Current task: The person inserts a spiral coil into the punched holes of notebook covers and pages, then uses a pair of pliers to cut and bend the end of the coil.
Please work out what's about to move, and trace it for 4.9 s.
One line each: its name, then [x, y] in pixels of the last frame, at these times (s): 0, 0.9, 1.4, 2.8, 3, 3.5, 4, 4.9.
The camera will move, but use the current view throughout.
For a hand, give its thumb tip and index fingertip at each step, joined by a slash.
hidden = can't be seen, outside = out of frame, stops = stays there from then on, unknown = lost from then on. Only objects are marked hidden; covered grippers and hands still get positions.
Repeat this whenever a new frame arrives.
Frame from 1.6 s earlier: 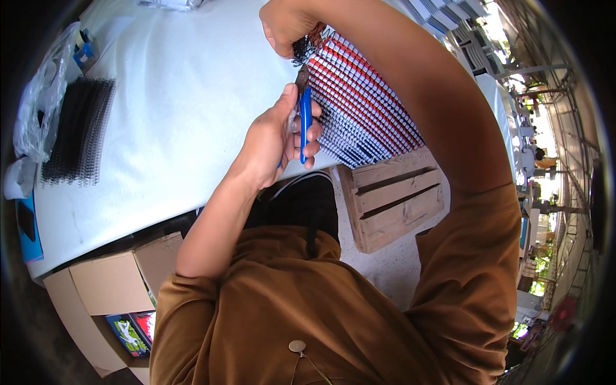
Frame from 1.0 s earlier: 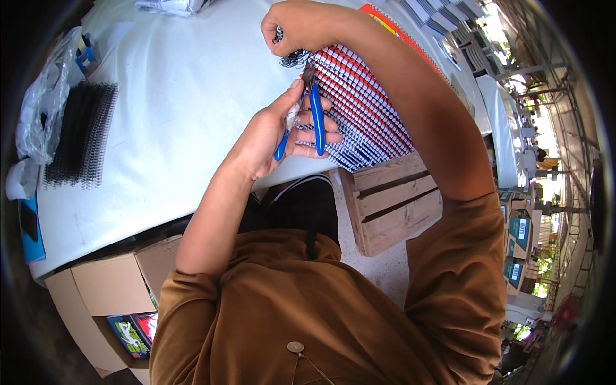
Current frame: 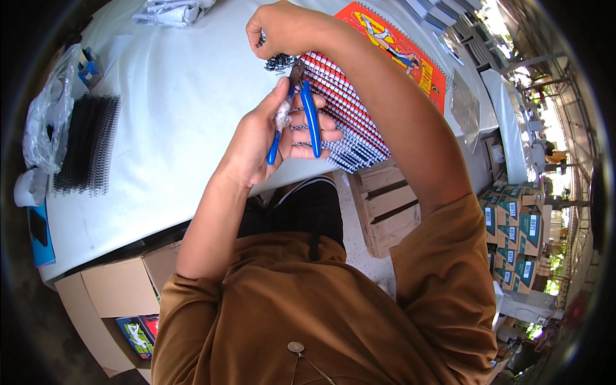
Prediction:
blue-handled cutting pliers: [295, 103] [301, 85] [179, 141] [179, 144] [179, 144] [278, 125] [282, 103] [278, 112]
bunch of black coil offcuts: [276, 59] [260, 41] [190, 29] hidden hidden hidden hidden hidden
left hand: [276, 79]/[320, 104] [280, 62]/[328, 86] [181, 140]/[168, 129] [49, 107]/[53, 105] [187, 150]/[165, 117] [252, 116]/[298, 126] [289, 110]/[283, 119] [285, 112]/[283, 125]
right hand: [261, 54]/[257, 51] [242, 33]/[245, 31] [178, 17]/[187, 15] outside [308, 107]/[326, 48] [326, 97]/[344, 39] [328, 99]/[341, 43] [330, 106]/[340, 43]

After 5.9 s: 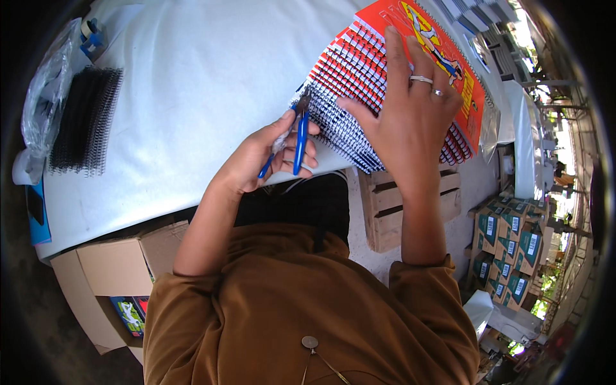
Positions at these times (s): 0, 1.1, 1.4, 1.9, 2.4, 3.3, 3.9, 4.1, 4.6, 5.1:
blue-handled cutting pliers: [293, 128] [312, 99] [321, 102] [312, 94] [327, 99] [333, 77] [335, 92] [330, 78] [345, 81] [330, 70]
left hand: [285, 108]/[317, 133] [300, 72]/[343, 105] [294, 76]/[352, 111] [289, 67]/[339, 100] [313, 81]/[319, 94] [332, 78]/[324, 93] [294, 60]/[356, 97] [329, 78]/[304, 86] [298, 44]/[358, 85] [333, 79]/[307, 77]
right hand: [355, 97]/[390, 35] [367, 79]/[390, 39] [365, 73]/[391, 36] [364, 73]/[391, 38] [374, 66]/[392, 37] [379, 61]/[392, 40] [381, 60]/[392, 40] [380, 60]/[390, 40] [381, 58]/[391, 41] [381, 63]/[396, 43]

